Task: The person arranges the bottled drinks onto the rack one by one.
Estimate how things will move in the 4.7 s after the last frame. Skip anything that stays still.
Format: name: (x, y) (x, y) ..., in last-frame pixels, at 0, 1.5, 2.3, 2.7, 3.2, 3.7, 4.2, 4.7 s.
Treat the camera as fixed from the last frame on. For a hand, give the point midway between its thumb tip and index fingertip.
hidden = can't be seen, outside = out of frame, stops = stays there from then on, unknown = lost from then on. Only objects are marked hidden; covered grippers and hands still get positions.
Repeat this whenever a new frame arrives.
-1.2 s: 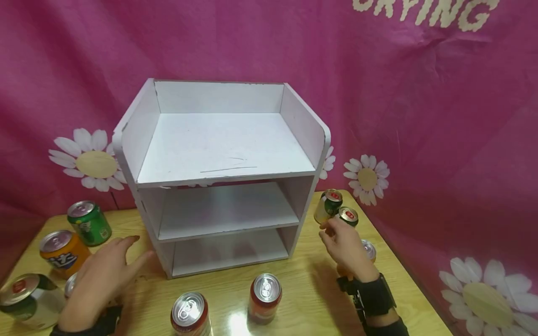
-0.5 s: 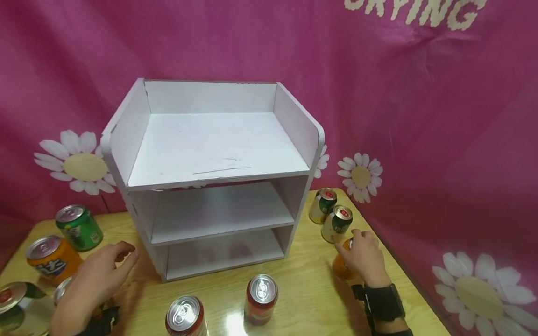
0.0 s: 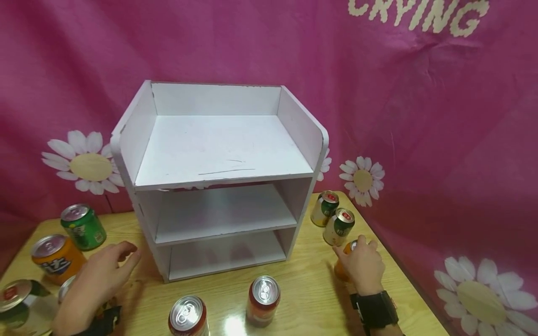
orange Fanta can: (349, 259) (342, 228) (326, 208) (307, 175) (281, 156) (270, 148) (260, 139) (260, 139)
right hand: (347, 242) (340, 212) (318, 195) (298, 164) (271, 141) (260, 130) (259, 122) (259, 144)

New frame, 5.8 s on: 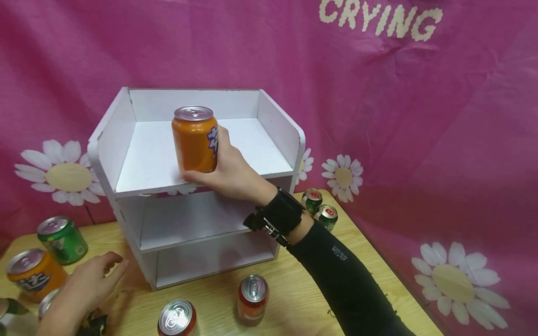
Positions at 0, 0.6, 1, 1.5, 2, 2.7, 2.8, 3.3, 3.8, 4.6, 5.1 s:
orange Fanta can: (196, 143) (181, 143) (170, 143) (158, 143) (148, 141) (140, 140) stops
right hand: (202, 152) (189, 157) (180, 158) (168, 159) (160, 158) (152, 157) (154, 156) (155, 161) stops

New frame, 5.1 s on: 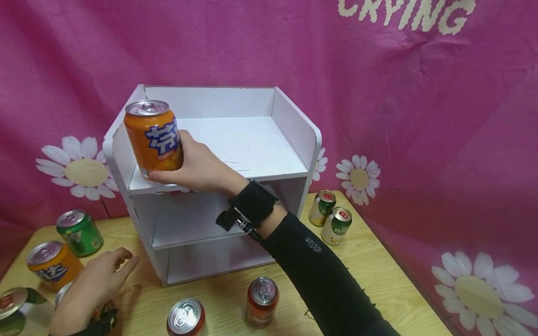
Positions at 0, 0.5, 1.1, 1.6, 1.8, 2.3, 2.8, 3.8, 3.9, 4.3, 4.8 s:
right hand: (166, 159) (169, 157) (165, 156) (166, 156) (167, 156) (166, 155) (166, 156) (166, 155) (165, 155) (163, 155) (220, 166)

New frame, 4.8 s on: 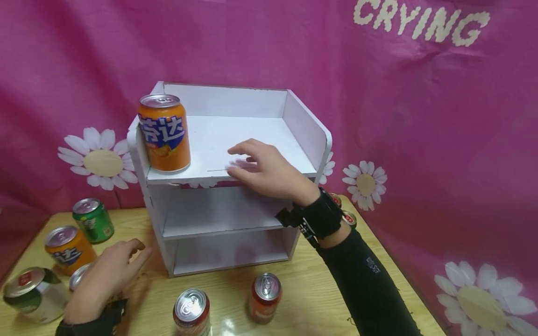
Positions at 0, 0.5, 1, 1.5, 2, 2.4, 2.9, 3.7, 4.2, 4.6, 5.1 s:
red Coca-Cola can: (92, 286) (92, 286) (101, 288) (105, 283) (111, 277) (122, 277) (128, 257) (183, 230) (211, 181) (225, 157) (233, 145)
left hand: (160, 247) (138, 256) (121, 266) (122, 262) (125, 260) (137, 255) (148, 237) (203, 214) (232, 163) (244, 134) (251, 124)
right hand: (233, 163) (294, 210) (306, 249) (300, 253) (295, 255) (292, 256) (293, 254) (298, 253) (299, 252) stops

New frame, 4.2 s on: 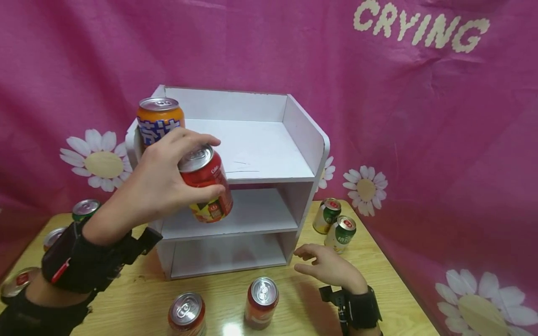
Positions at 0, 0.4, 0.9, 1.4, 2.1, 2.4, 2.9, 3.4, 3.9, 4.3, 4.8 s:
red Coca-Cola can: (205, 184) (219, 159) (229, 148) (233, 145) (230, 141) (231, 138) stops
left hand: (228, 166) (241, 137) (249, 127) (251, 129) (246, 123) (245, 121) (231, 132) (234, 139) stops

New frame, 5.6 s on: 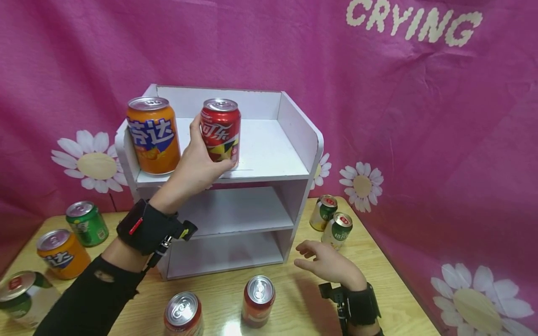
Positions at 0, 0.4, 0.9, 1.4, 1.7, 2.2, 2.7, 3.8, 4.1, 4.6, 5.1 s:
left hand: (226, 137) (226, 136) (228, 137) (227, 138) (227, 138) (228, 138) (228, 139) (218, 154) (209, 192) (154, 245) (133, 240)
right hand: (297, 252) (297, 252) (297, 252) (297, 253) (298, 253) (298, 252) (298, 252) (299, 252) (299, 252) (295, 255) (280, 272)

